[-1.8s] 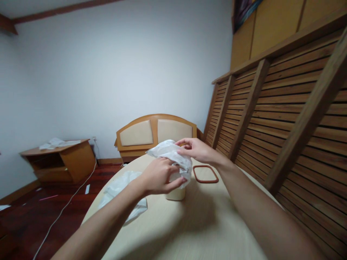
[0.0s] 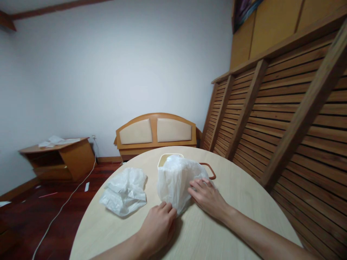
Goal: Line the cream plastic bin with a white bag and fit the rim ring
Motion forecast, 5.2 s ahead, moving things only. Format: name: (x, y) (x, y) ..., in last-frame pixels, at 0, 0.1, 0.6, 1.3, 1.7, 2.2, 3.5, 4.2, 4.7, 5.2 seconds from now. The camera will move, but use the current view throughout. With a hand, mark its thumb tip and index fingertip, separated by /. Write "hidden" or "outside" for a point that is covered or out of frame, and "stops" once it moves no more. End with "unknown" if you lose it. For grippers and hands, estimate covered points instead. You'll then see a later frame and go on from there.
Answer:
cream plastic bin: (170, 170) (170, 170) (170, 170) (170, 170) (170, 170) (170, 170) (163, 176) (169, 192) (172, 192) (174, 193)
white plastic bag: (179, 182) (179, 182) (181, 175) (171, 163) (171, 164) (170, 166) (174, 171) (170, 193) (176, 194) (177, 197)
left hand: (169, 222)/(174, 221) (168, 223)/(172, 221) (147, 158)/(154, 153) (154, 155)/(155, 158) (160, 158)/(159, 163) (161, 156)/(162, 158) (159, 156)/(160, 157) (159, 167)/(159, 168) (157, 169)/(154, 175) (174, 163)/(174, 160)
right hand: (193, 192)/(191, 193) (193, 192)/(191, 194) (193, 146)/(188, 146) (179, 141)/(184, 149) (185, 142)/(188, 134) (181, 160)/(176, 154) (194, 155)/(192, 157) (181, 188)/(174, 181) (198, 187)/(193, 187) (187, 161)/(188, 161)

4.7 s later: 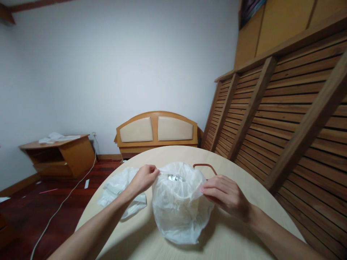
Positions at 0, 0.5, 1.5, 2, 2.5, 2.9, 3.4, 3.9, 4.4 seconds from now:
cream plastic bin: (176, 200) (177, 201) (184, 206) (186, 210) (186, 213) stops
white plastic bag: (180, 201) (181, 204) (187, 202) (190, 210) (192, 212) (195, 213) (192, 216) (194, 217) (196, 217)
left hand: (158, 172)/(155, 179) (177, 166)/(177, 162) (171, 164)/(168, 166) (172, 179)/(169, 185) (172, 177)/(174, 176) (169, 203)/(173, 191) (164, 201)/(168, 200) (173, 215)/(176, 206) (185, 225)/(190, 217)
right hand: (205, 195)/(199, 196) (192, 165)/(193, 164) (197, 164)/(194, 164) unknown

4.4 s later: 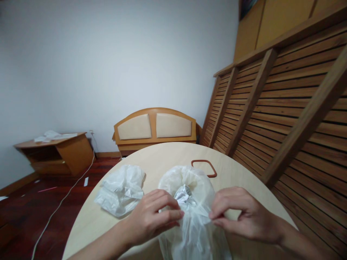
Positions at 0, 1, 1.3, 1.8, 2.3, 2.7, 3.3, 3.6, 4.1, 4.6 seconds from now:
white plastic bag: (191, 215) (187, 212) (185, 213) (186, 215) (184, 216) (185, 216) (187, 216) stops
left hand: (179, 224)/(185, 216) (173, 166)/(179, 168) (174, 165)/(177, 166) (173, 180)/(177, 168) (168, 180)/(176, 171) (172, 181)/(177, 166) (176, 183)/(180, 171) (176, 179)/(174, 179) (178, 185)/(178, 179) (179, 178)/(180, 174)
right hand: (212, 218)/(210, 224) (189, 189)/(180, 190) (188, 190)/(183, 192) (186, 189)/(184, 191) (194, 188)/(188, 183) (192, 179)/(186, 177) (193, 179)/(189, 170) (186, 170)/(189, 172) (185, 175)/(185, 171) (192, 173)/(188, 170)

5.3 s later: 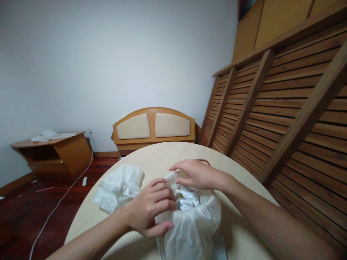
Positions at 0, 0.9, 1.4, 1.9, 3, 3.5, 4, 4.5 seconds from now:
cream plastic bin: (184, 213) (184, 212) (184, 212) (182, 211) (178, 202) (183, 205) (176, 200) (173, 196)
white plastic bag: (189, 220) (188, 218) (186, 218) (185, 218) (180, 209) (187, 217) (179, 212) (175, 204)
brown rim ring: (203, 164) (203, 164) (203, 164) (203, 164) (203, 164) (210, 171) (207, 173) (207, 173)
left hand: (173, 223)/(178, 213) (172, 221)/(172, 215) (175, 230)/(168, 204) (171, 213)/(175, 195) (193, 182)/(198, 162) (196, 200)/(201, 173) (165, 201)/(168, 195) (162, 199)/(155, 173)
right hand: (176, 182)/(169, 172) (191, 187)/(171, 167) (189, 179)/(182, 181) (182, 183)/(183, 173) (201, 180)/(200, 177) (204, 180)/(208, 181) (189, 193)/(184, 179) (179, 200)/(175, 184)

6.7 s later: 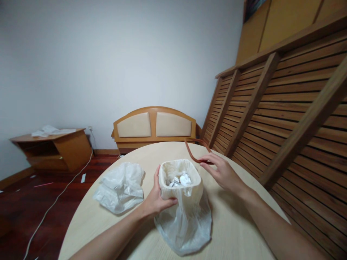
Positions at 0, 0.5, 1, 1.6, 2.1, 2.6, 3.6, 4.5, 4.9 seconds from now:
brown rim ring: (199, 151) (176, 167) (169, 172) (177, 166) (181, 171) (182, 172) (180, 172) stops
left hand: (177, 201)/(160, 164) (177, 200)/(161, 164) (153, 193)/(149, 157) (167, 179)/(164, 166) (172, 185)/(167, 168) (167, 181)/(170, 173) (169, 188)/(170, 173) (170, 192)/(164, 162) (173, 194)/(166, 160)
right hand: (200, 163)/(197, 162) (177, 184)/(172, 182) (190, 183)/(183, 185) (194, 178)/(184, 168) (193, 188)/(186, 160) (194, 190)/(181, 171) (173, 195)/(164, 161) (171, 199)/(159, 164) (169, 185)/(162, 164)

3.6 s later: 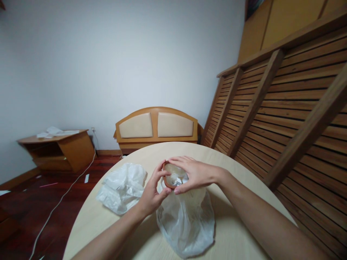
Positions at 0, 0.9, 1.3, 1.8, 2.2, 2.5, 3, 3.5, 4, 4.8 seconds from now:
cream plastic bin: (183, 191) (181, 192) (182, 192) (169, 164) (137, 148) (136, 151) (133, 153) stops
white plastic bag: (185, 209) (184, 210) (185, 210) (175, 171) (144, 151) (142, 154) (137, 155) stops
brown rim ring: (182, 174) (179, 175) (181, 176) (169, 148) (135, 138) (134, 142) stops
left hand: (171, 190)/(171, 175) (172, 194)/(166, 163) (175, 196)/(167, 162) (168, 157)/(162, 156) (142, 143)/(137, 143) (141, 148)/(135, 146) (171, 181)/(167, 174) (168, 178)/(166, 171) (177, 185)/(178, 176) (178, 185)/(179, 177)
right hand: (175, 197)/(165, 162) (173, 202)/(161, 166) (171, 187)/(163, 166) (201, 163)/(197, 160) (192, 179)/(192, 175) (191, 181)/(191, 173) (187, 178)/(187, 171) (187, 179)/(187, 171) (185, 181)/(185, 171) (184, 181)/(185, 172)

